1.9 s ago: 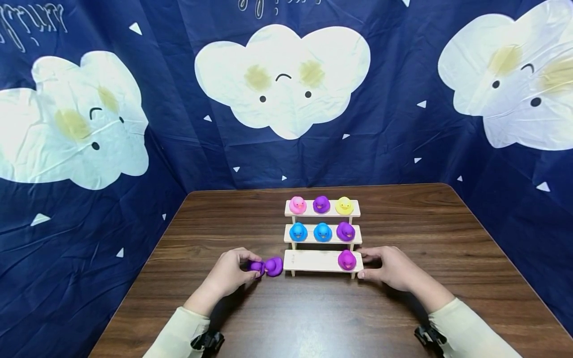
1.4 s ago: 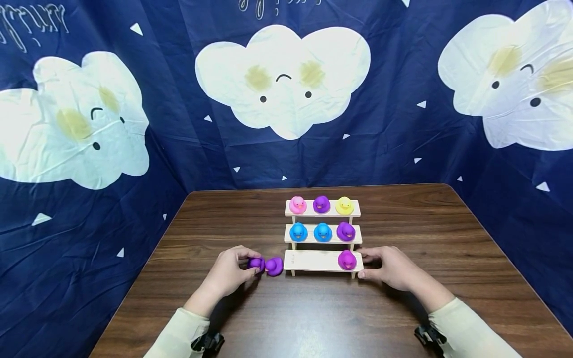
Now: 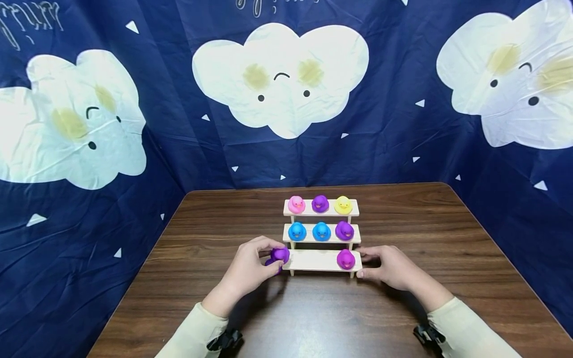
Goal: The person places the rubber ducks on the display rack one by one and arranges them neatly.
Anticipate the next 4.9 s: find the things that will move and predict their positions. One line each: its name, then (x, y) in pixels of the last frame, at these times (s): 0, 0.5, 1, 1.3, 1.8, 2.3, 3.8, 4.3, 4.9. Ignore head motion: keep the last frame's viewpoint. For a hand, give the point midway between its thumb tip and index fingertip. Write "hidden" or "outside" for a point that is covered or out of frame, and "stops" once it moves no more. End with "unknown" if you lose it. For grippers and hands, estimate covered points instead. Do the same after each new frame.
purple rubber duck: (280, 256) (298, 258) (311, 259) (317, 259) (323, 260) stops
left hand: (275, 258) (293, 261) (307, 260) (314, 261) (319, 260) (318, 260) (290, 259) (273, 256) (269, 268)

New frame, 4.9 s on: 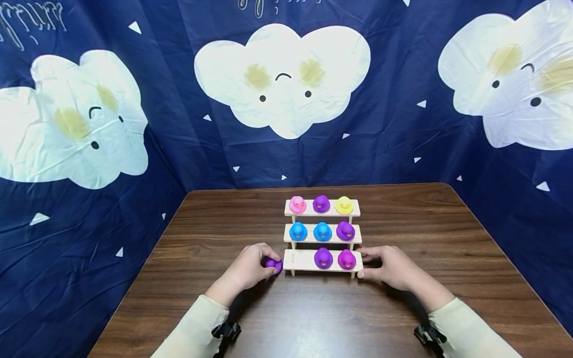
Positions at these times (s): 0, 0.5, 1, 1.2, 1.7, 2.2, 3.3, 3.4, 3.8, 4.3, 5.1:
purple rubber duck: (273, 266) (273, 265) (273, 264) (275, 265) (275, 265) (274, 263) (282, 255) (283, 256) (291, 258) stops
left hand: (270, 268) (266, 267) (268, 267) (268, 269) (268, 270) (267, 265) (275, 257) (277, 258) (285, 260) stops

